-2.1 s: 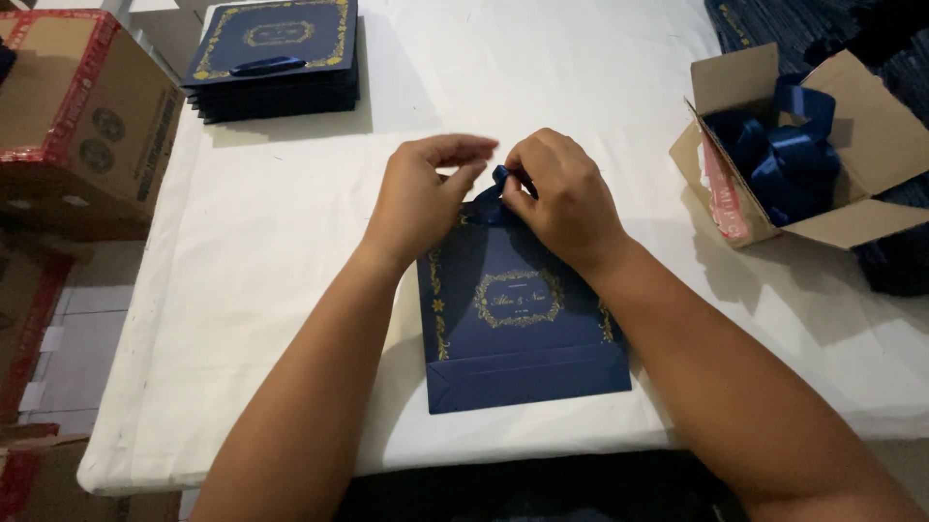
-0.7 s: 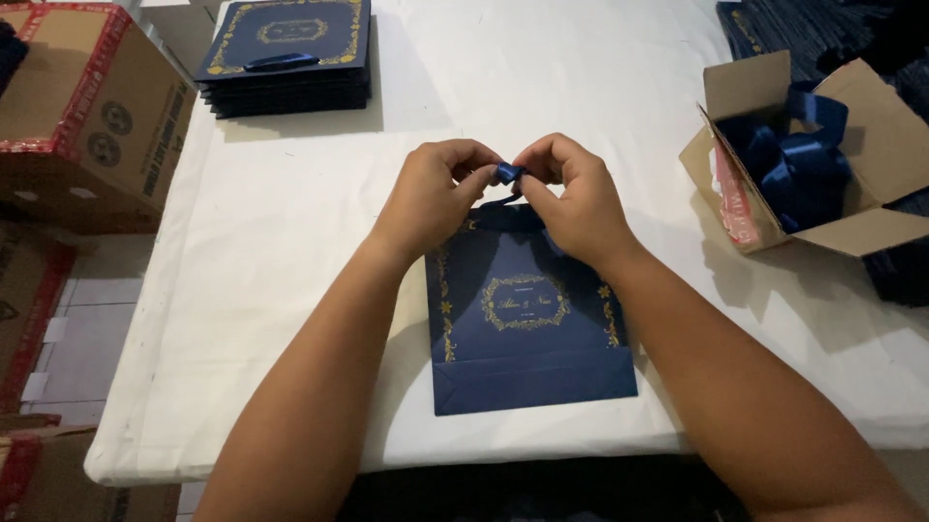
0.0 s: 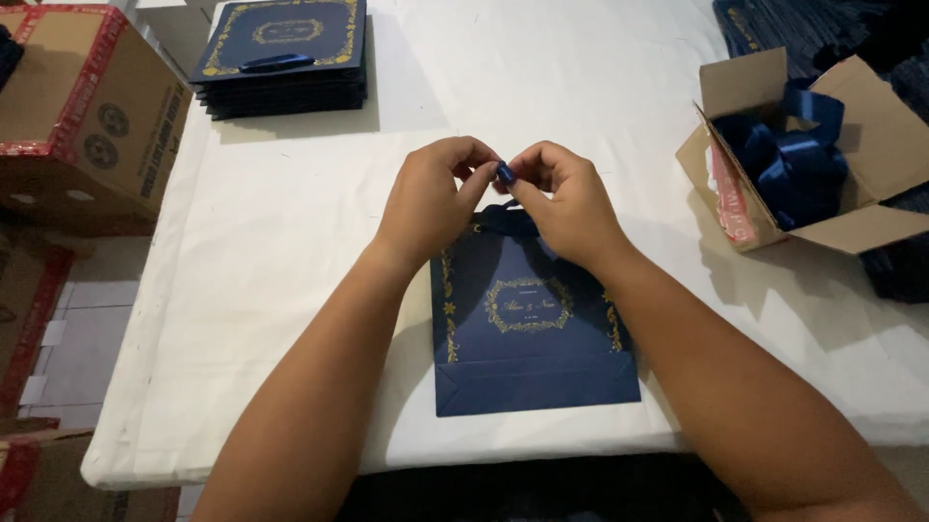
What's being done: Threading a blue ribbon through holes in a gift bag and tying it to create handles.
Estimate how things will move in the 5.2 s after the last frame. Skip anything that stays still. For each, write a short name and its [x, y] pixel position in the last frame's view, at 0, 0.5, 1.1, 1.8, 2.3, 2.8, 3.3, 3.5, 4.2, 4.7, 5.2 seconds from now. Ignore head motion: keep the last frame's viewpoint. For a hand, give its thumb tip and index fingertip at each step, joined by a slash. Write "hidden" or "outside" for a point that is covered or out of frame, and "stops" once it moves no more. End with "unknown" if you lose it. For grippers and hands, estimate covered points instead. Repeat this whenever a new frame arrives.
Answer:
navy gift bag with gold print: [531, 309] [534, 309] [536, 321] [538, 328] stops
blue satin ribbon: [505, 203] [507, 199] [518, 212] [514, 218] [512, 217] [530, 212] [525, 217] [523, 217] [519, 216] stops
left hand: [495, 168]/[501, 165] [493, 159]/[499, 157] [500, 164]/[504, 164] [497, 156]/[501, 152] [494, 150]/[504, 142] [531, 195]/[542, 187] [519, 195]/[529, 196] [519, 195]/[527, 198] [520, 199]/[523, 215] [543, 203]/[530, 148] [525, 167]/[532, 163]
right hand: [507, 180]/[499, 173] [517, 180]/[505, 187] [522, 180]/[512, 188] [517, 179]/[509, 188] [509, 168]/[492, 177] [521, 165]/[524, 159] [529, 184]/[537, 173] [533, 181]/[538, 172] [599, 110]/[580, 123] [556, 148]/[545, 151] [549, 153]/[544, 142]

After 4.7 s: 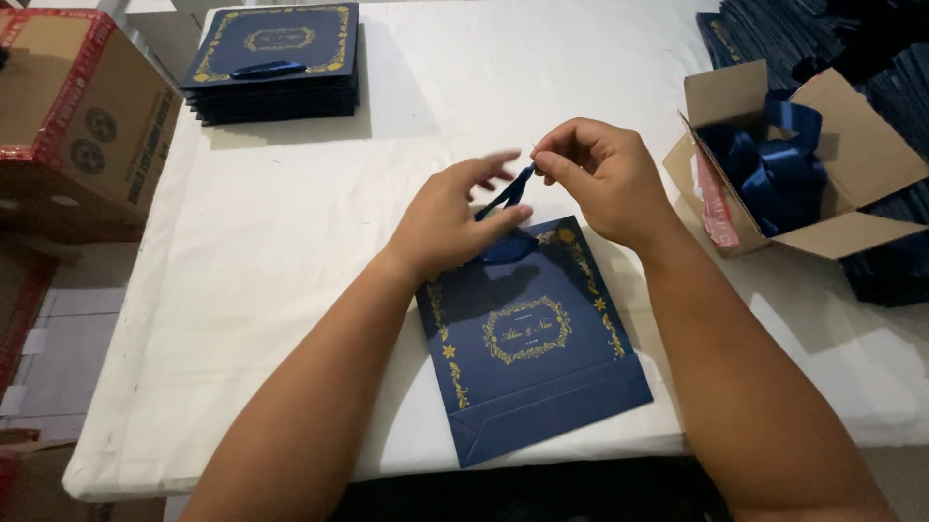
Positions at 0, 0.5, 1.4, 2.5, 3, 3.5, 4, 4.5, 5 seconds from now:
navy gift bag with gold print: [528, 338] [528, 338] [528, 338] [512, 351] stops
blue satin ribbon: [507, 218] [504, 216] [496, 224] [471, 238] [467, 241] [469, 249] [470, 239] stops
left hand: [531, 210]/[518, 156] [514, 174]/[520, 171] [514, 173]/[518, 155] [511, 172]/[516, 176] [508, 188]/[512, 181] [514, 181]/[513, 168] [511, 188]/[511, 184] [505, 180]/[511, 185] [511, 175]/[511, 177]
right hand: [543, 156]/[533, 159] [536, 161]/[531, 150] [528, 166]/[520, 169] [515, 164]/[520, 166] [522, 175]/[516, 179] [521, 176]/[520, 186] [518, 175]/[526, 186] [507, 174]/[522, 189] [523, 167]/[522, 183]

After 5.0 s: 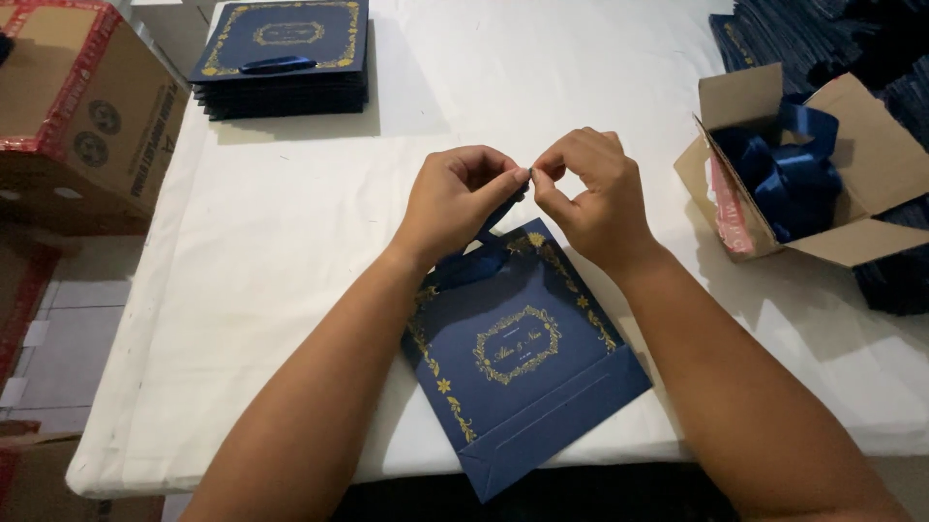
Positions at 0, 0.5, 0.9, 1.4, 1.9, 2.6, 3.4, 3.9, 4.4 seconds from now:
blue satin ribbon: [483, 241] [482, 251] [481, 236] [483, 233] [483, 235] [482, 236] [483, 239] [496, 220] [502, 233]
left hand: [524, 177]/[524, 178] [527, 182]/[524, 174] [524, 178]/[531, 177] [522, 181]/[537, 186] [523, 185]/[537, 191] [523, 185]/[527, 177] [513, 181]/[519, 187] [521, 169]/[526, 155] [533, 181]/[527, 176]
right hand: [537, 168]/[535, 184] [536, 172]/[535, 184] [530, 169]/[523, 178] [546, 164]/[532, 165] [534, 178]/[532, 180] [530, 178]/[528, 182] [527, 171]/[529, 185] [545, 159]/[543, 168] [539, 164]/[540, 180]

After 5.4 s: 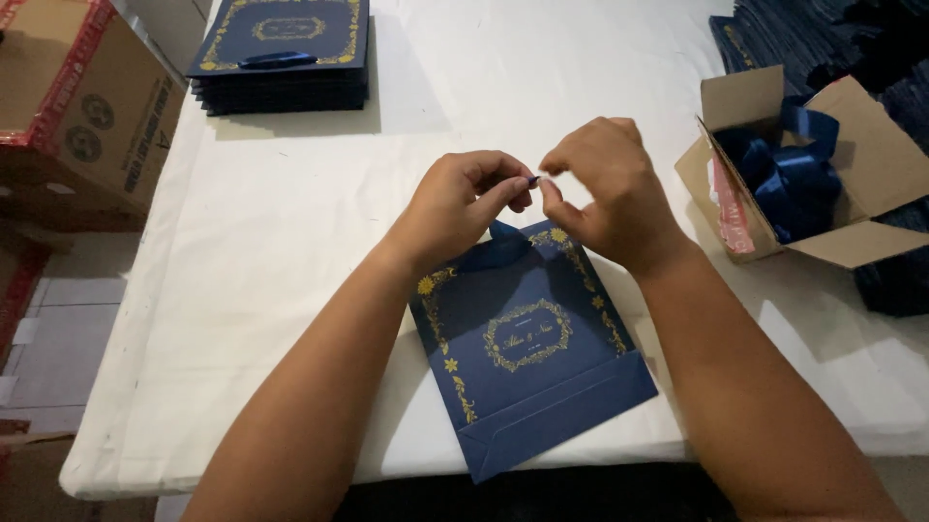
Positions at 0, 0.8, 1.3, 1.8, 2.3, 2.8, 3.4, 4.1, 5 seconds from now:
blue satin ribbon: [502, 232] [503, 225] [502, 229] [498, 223] [499, 226] [503, 220] [511, 217] [514, 203] [529, 198]
left hand: [521, 183]/[535, 186] [526, 180]/[532, 171] [533, 172]/[536, 166] [533, 170]/[539, 172] [527, 168]/[533, 170] [533, 171]/[534, 159] [530, 179]/[528, 170] [487, 144]/[496, 152] [522, 149]/[529, 156]
right hand: [540, 175]/[541, 176] [539, 171]/[540, 181] [544, 160]/[548, 170] [542, 159]/[542, 167] [541, 157]/[543, 167] [578, 142]/[559, 148] [561, 156]/[561, 175] [536, 160]/[528, 176] [536, 169]/[527, 170]

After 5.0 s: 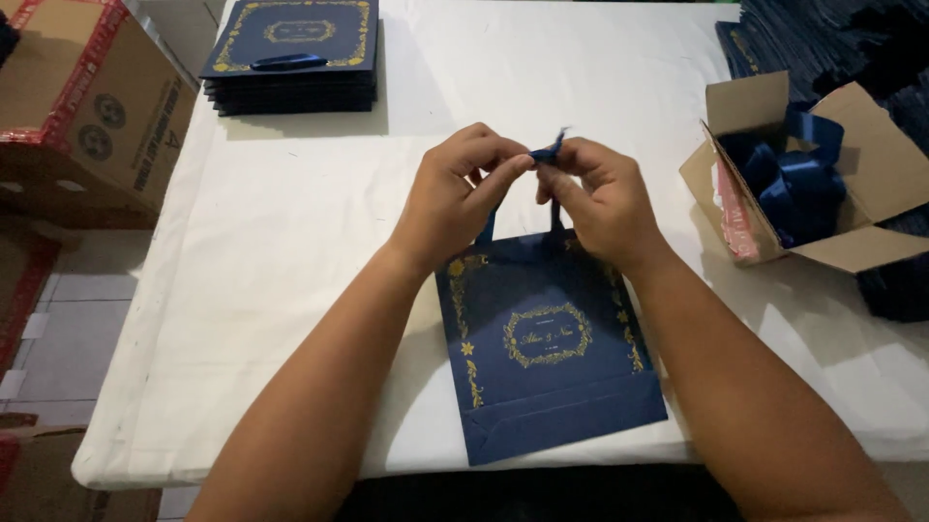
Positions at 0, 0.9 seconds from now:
right hand: [542, 172]/[533, 173] [572, 153]/[559, 166]

